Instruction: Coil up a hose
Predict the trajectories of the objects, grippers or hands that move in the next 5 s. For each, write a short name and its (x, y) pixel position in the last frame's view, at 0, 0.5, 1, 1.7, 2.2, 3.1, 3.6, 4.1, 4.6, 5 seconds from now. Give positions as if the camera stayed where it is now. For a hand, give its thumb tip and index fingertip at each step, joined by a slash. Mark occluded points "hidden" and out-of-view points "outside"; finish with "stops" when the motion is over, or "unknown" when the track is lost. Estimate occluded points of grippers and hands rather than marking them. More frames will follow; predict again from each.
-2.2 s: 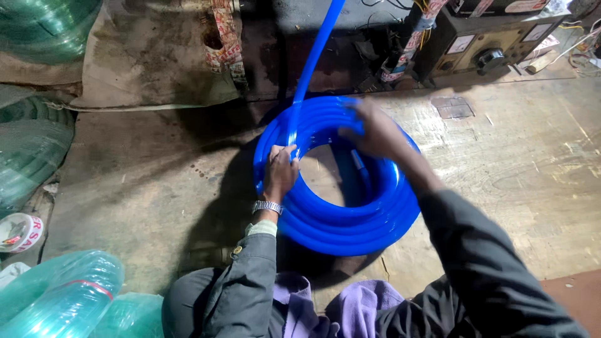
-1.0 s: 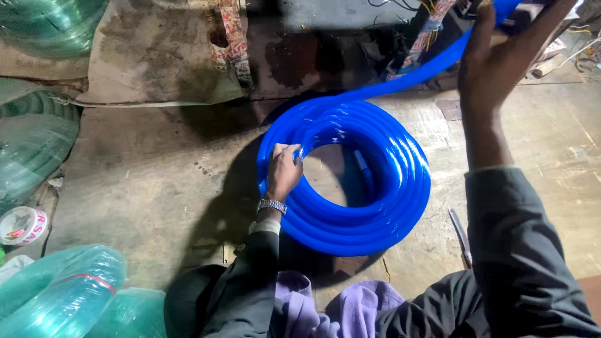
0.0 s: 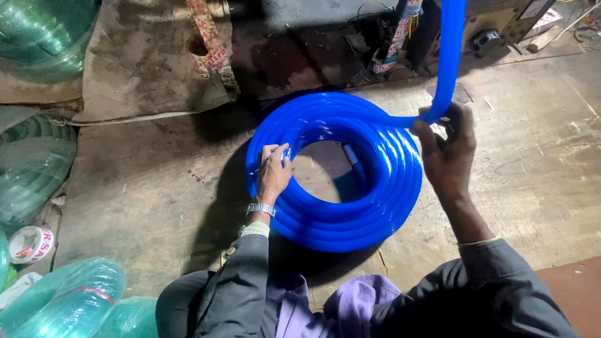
blue hose: (333, 172) (334, 171) (333, 171) (333, 172) (333, 172) (338, 173) (344, 177) (351, 182) (340, 176) (336, 176)
left hand: (285, 161)/(288, 145) (285, 160)/(287, 145) (287, 160)/(288, 146) (286, 160)/(289, 146) (273, 154)/(280, 140) (287, 146)/(292, 134) (337, 147)/(336, 130) (385, 170)/(359, 137) (367, 186)/(366, 173) (356, 197)/(362, 184)
right hand: (416, 118)/(436, 104) (408, 126)/(430, 116) (404, 129)/(425, 121) (394, 142)/(414, 133) (394, 156)/(414, 146) (409, 165)/(428, 137) (390, 193)/(393, 178) (378, 208)/(381, 191) (392, 175)/(401, 160) (383, 182)/(399, 161)

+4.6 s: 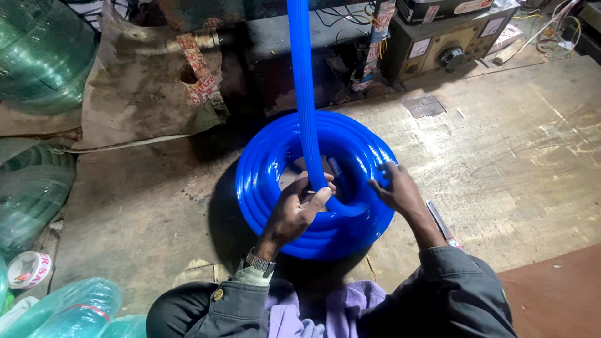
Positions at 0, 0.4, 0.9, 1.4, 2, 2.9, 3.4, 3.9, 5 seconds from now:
left hand: (332, 189)/(333, 178) (324, 199)/(331, 188) (296, 176)/(302, 182) (304, 194)/(299, 174) (287, 193)/(268, 209) (268, 184)/(257, 194) (264, 179)/(241, 169) (261, 179)/(242, 166) (265, 183)/(249, 164)
right hand: (368, 182)/(376, 168) (361, 189)/(375, 168) (366, 188)/(376, 168) (364, 197)/(369, 171) (364, 197)/(368, 173) (362, 197)/(368, 193) (327, 230)/(329, 222) (326, 230)/(324, 225) (312, 230)/(313, 231)

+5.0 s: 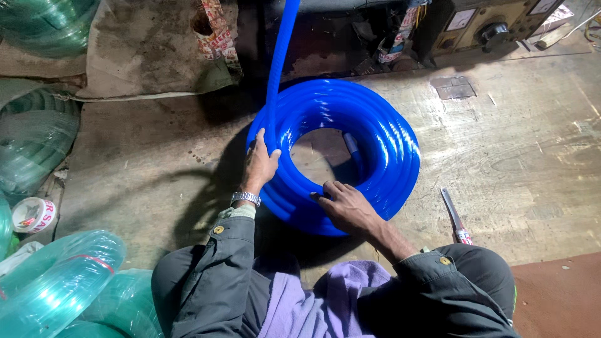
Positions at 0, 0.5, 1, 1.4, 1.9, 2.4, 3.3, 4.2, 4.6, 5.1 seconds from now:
left hand: (277, 150)/(261, 128) (277, 150)/(271, 127) (276, 150)/(275, 133) stops
right hand: (323, 204)/(323, 205) (322, 203)/(323, 205) (320, 199)/(322, 201) (315, 85)/(313, 66) outside outside (402, 44)/(414, 27) (413, 64)/(418, 50) (418, 74)/(424, 59) (416, 93)/(422, 79)

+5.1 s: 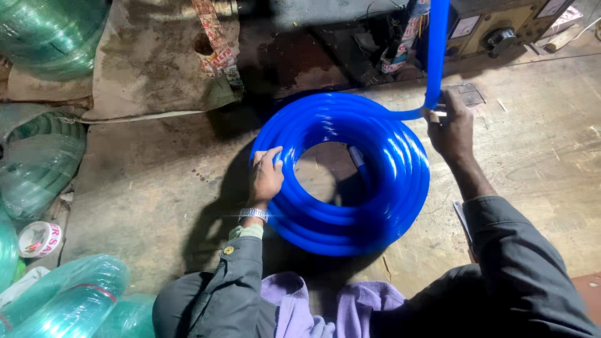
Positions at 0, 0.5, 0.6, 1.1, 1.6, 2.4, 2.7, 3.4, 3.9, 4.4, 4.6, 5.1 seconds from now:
blue hose: (339, 174) (340, 174) (340, 175) (340, 175) (339, 175) (341, 179) (343, 184) (349, 199) (352, 195) (343, 188) (338, 187) (334, 184)
left hand: (279, 161)/(281, 147) (278, 163)/(278, 148) (282, 165)/(277, 148) (284, 171)/(275, 152) (288, 176)/(275, 157) (299, 189)/(280, 167) (317, 183)/(304, 159) (398, 116)/(367, 78) (378, 158)/(375, 149) (332, 186)/(345, 172) (329, 191)/(343, 175) (329, 199)/(343, 183)
right hand: (425, 108)/(430, 94) (418, 130)/(425, 115) (416, 130)/(424, 117) (411, 142)/(420, 130) (405, 150)/(416, 140) (407, 157)/(413, 145) (408, 174)/(413, 151) (399, 202)/(397, 174) (401, 202)/(392, 184) (399, 179)/(409, 166) (395, 179)/(411, 167) (399, 184)/(414, 165)

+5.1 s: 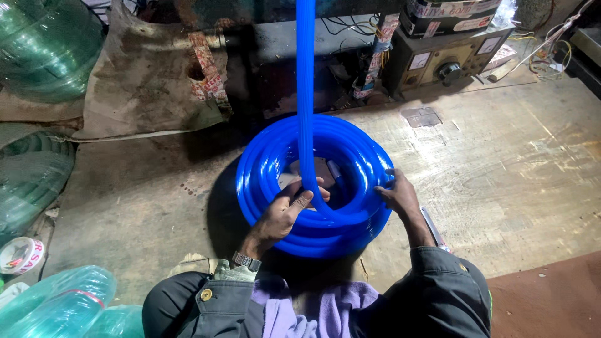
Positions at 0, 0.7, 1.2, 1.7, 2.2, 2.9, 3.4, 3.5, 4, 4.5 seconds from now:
left hand: (310, 191)/(322, 179) (318, 198)/(328, 192) (315, 200)/(325, 199) (316, 209)/(318, 208) (286, 172)/(280, 179) (270, 174)/(266, 184) (267, 177)/(246, 174) (266, 179)/(244, 174) (261, 180)/(240, 176) (263, 181)/(243, 171)
right hand: (373, 189)/(385, 172) (378, 195)/(384, 174) (378, 195)/(381, 173) (377, 198)/(380, 175) (366, 204)/(380, 178) (362, 207)/(378, 180) (333, 231)/(331, 226) (332, 233)/(330, 229) (332, 232)/(330, 227) (312, 234)/(312, 233)

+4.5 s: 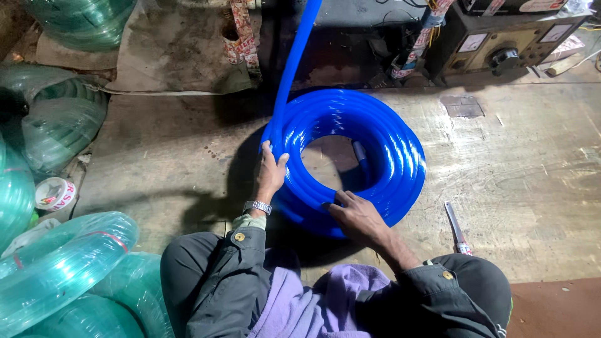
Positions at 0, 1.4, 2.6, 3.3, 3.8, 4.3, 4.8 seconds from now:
left hand: (286, 154)/(267, 142) (283, 157)/(278, 140) (264, 136)/(268, 126) (280, 139)/(281, 130) (281, 142)/(282, 129) stops
right hand: (330, 214)/(330, 213) (329, 216)/(316, 207) (327, 214)/(318, 204) (341, 59)/(347, 43) outside (393, 30)/(397, 15) (443, 50)/(449, 37)

